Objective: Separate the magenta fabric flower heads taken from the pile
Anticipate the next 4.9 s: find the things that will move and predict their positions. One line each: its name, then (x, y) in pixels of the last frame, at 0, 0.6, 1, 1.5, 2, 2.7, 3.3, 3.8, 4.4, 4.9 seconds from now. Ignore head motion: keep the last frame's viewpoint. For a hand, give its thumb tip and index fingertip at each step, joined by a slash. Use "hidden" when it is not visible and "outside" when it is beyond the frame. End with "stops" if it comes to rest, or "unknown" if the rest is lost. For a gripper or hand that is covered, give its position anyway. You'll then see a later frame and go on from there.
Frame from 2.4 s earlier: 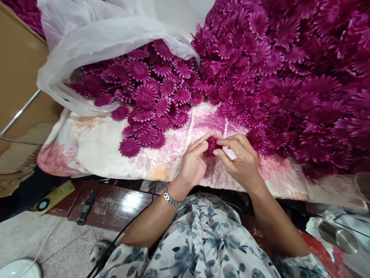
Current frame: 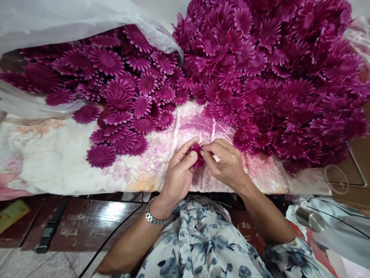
stack of magenta fabric flower heads: (197, 154) (194, 153) (191, 155) (185, 159) (184, 157) (214, 123) (227, 140) (209, 143) (206, 155) (206, 154)
left hand: (200, 151)/(199, 139) (199, 156)/(198, 142) (197, 155)/(192, 150) (192, 161)/(187, 153) (196, 157)/(194, 153) (225, 118)/(222, 109) (239, 133)/(236, 133) (212, 143)/(211, 132) (206, 152)/(208, 142) (208, 152)/(212, 142)
right hand: (204, 151)/(202, 156) (205, 151)/(200, 148) (193, 168)/(196, 150) (211, 148)/(216, 157) (196, 151)/(210, 161) (256, 120)/(259, 111) (242, 134)/(239, 125) (236, 135)/(234, 130) (230, 138)/(228, 140) (204, 154)/(207, 156)

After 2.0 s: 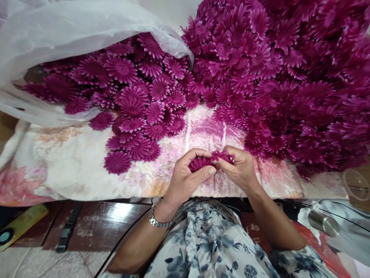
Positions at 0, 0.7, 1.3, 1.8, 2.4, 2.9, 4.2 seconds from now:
stack of magenta fabric flower heads: (200, 164) (228, 128) (242, 146) (223, 149) (221, 161) stops
left hand: (213, 165)/(210, 159) (240, 123)/(236, 114) (255, 139)/(252, 138) (227, 149)/(225, 138) (222, 158)/(223, 148) (224, 158)/(227, 147) (222, 154)/(221, 149)
right hand: (211, 158)/(225, 167) (272, 125)/(274, 116) (257, 139)/(254, 130) (252, 141)/(250, 136) (246, 144)/(243, 145) (219, 159)/(222, 162) (226, 157)/(227, 161)

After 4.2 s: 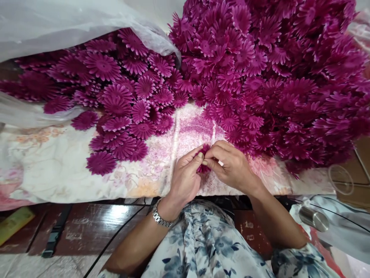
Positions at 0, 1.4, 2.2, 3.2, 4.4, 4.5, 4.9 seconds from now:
stack of magenta fabric flower heads: (204, 158) (199, 161) (200, 163) (194, 162) (197, 160) (200, 159) (209, 164)
left hand: (207, 152)/(207, 148) (202, 156)/(203, 148) (199, 158)/(199, 150) (195, 161)/(194, 147) (197, 158)/(200, 147) (198, 157)/(201, 147) (208, 160)/(209, 152)
right hand: (211, 155)/(213, 159) (207, 152)/(207, 156) (208, 151)/(206, 156) (212, 147)/(213, 139) (279, 158)/(289, 152) (316, 164)/(328, 164) (337, 174)/(345, 175)

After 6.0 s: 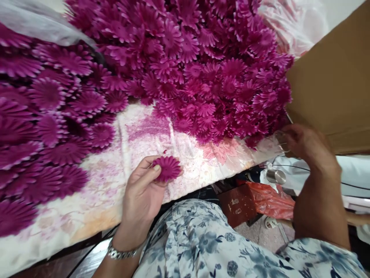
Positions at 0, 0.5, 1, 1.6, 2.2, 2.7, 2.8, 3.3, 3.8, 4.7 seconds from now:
stack of magenta fabric flower heads: (166, 168) (175, 164) (167, 162) (148, 175) (156, 173) (148, 178) (150, 176) (152, 182) (145, 185) (149, 180)
left hand: (163, 164)/(160, 159) (176, 162)/(174, 153) (172, 163)/(169, 150) (142, 172)/(146, 163) (157, 175)/(159, 163) (144, 174)/(147, 165) (147, 173)/(149, 165) (153, 182)/(156, 166) (142, 181)/(147, 169) (151, 178)/(156, 169)
right hand: (283, 136)/(279, 132) (200, 167)/(204, 165) (170, 166)/(177, 165) (188, 141)/(185, 143) (162, 174)/(162, 178) (184, 138)/(181, 125) (163, 168)/(160, 164) (158, 176)/(160, 179) (169, 164)/(168, 166) (151, 183)/(155, 180)

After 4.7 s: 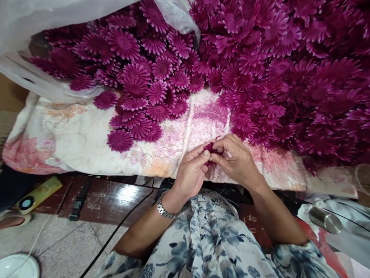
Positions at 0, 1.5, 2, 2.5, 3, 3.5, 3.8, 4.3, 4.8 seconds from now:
stack of magenta fabric flower heads: (210, 151) (213, 153) (207, 147) (207, 138) (202, 139) (201, 140) (195, 140) (203, 142) (199, 140)
left hand: (215, 150)/(218, 145) (215, 147)/(218, 142) (213, 145)/(211, 138) (209, 136)/(207, 132) (204, 136)/(200, 136) (200, 137)/(198, 135) (194, 136)/(192, 135) (206, 143)/(203, 138) (200, 138)/(198, 137)
right hand: (209, 155)/(213, 154) (219, 150)/(220, 149) (216, 145)/(215, 141) (208, 136)/(208, 135) (200, 143)/(205, 137) (213, 133)/(211, 141) (225, 121)/(224, 120) (201, 142)/(204, 141) (202, 142)/(204, 135)

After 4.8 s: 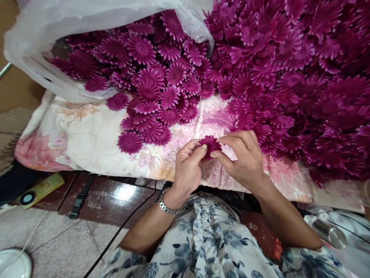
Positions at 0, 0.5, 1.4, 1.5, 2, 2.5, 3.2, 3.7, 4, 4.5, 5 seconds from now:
magenta fabric flower head: hidden hidden (223, 140) (231, 133) hidden hidden hidden hidden hidden hidden hidden
left hand: (212, 146)/(209, 144) (214, 151)/(211, 146) (213, 150)/(210, 146) (211, 150)/(209, 147) (215, 151)/(212, 145) (213, 148)/(212, 143) (215, 149)/(213, 151) (216, 150)/(213, 154) (215, 151)/(212, 153) (214, 153)/(213, 153) (212, 153)/(210, 150)
right hand: (213, 149)/(215, 142) (224, 140)/(221, 144) (229, 138)/(225, 139) (239, 129)/(234, 130) (213, 148)/(211, 154) (220, 142)/(220, 144) (219, 147)/(219, 155) (221, 149)/(220, 154) (222, 149)/(221, 155) (219, 153)/(214, 156) (221, 154)/(218, 158)

